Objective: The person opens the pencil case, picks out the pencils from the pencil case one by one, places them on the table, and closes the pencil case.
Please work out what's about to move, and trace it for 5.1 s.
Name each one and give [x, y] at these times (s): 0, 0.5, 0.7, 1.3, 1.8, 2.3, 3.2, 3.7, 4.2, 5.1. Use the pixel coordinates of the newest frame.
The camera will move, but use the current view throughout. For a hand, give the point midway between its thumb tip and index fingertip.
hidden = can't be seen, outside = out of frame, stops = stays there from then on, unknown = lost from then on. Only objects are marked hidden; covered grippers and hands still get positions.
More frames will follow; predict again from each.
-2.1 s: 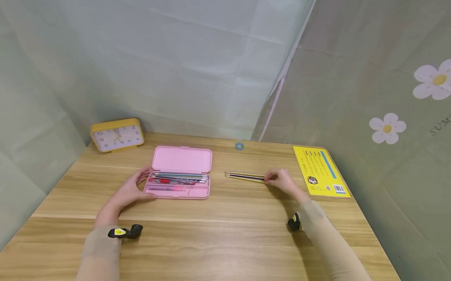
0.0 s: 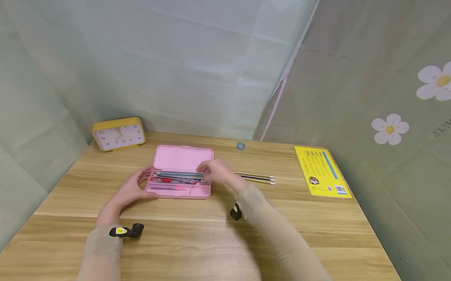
teal striped pencil: [180, 173] [180, 173] [180, 173] [180, 173] [180, 173] [180, 176] [180, 176] [179, 175] [189, 165] [241, 169]
right hand: [192, 176] [190, 179] [190, 179] [190, 179] [190, 178] [189, 178] [188, 177] [189, 175] [199, 167] [249, 171]

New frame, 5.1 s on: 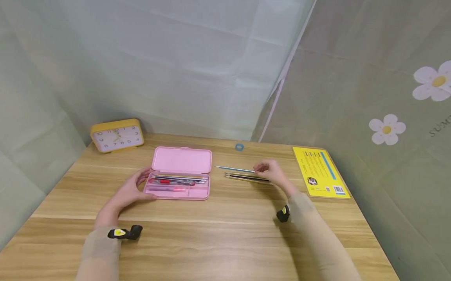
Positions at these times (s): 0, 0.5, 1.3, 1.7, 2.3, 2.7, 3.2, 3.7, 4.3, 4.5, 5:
teal striped pencil: [240, 169] [247, 180] [247, 183] stops
right hand: [247, 171] [255, 181] [255, 186] [256, 187] [256, 185] [254, 183] [231, 170] [203, 169] [191, 178] [190, 180] [189, 183]

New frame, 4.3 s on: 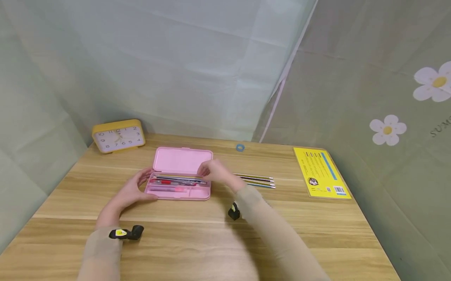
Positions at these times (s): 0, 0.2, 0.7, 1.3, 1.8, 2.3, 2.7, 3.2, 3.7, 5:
black striped pencil: [180, 180] [180, 180] [180, 180] [179, 180] [178, 180] [177, 179] [177, 179] [177, 178] [186, 169] [246, 180]
right hand: [192, 178] [192, 181] [190, 184] [190, 183] [189, 183] [190, 181] [190, 181] [191, 179] [201, 172] [258, 182]

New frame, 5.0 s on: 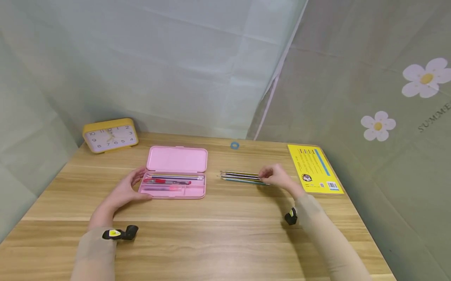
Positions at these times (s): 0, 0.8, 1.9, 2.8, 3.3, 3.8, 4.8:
black striped pencil: [241, 178] [243, 183] [245, 186] stops
right hand: [253, 179] [255, 186] [256, 189] [257, 187] [254, 182] [230, 165] [189, 169]

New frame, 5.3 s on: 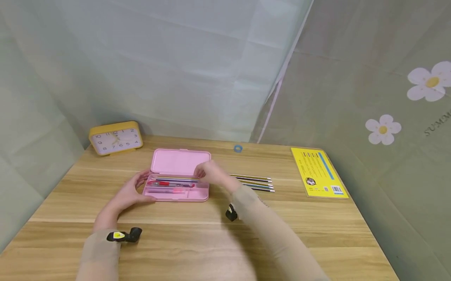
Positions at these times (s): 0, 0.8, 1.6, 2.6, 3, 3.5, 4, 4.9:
dark blue striped pencil: [179, 180] [179, 180] [178, 181] [178, 180] [176, 178] [180, 169] [201, 166] [246, 181]
right hand: [189, 180] [189, 184] [188, 182] [187, 182] [187, 179] [194, 171] [215, 168] [258, 183]

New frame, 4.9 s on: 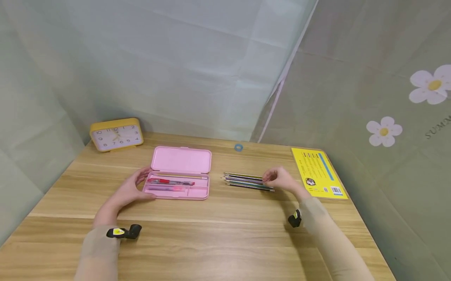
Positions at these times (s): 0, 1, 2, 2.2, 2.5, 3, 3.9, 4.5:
dark blue striped pencil: [246, 180] [249, 188] [250, 190] stops
right hand: [257, 183] [260, 190] [260, 193] [260, 193] [260, 191] [245, 179] [197, 168] [189, 176]

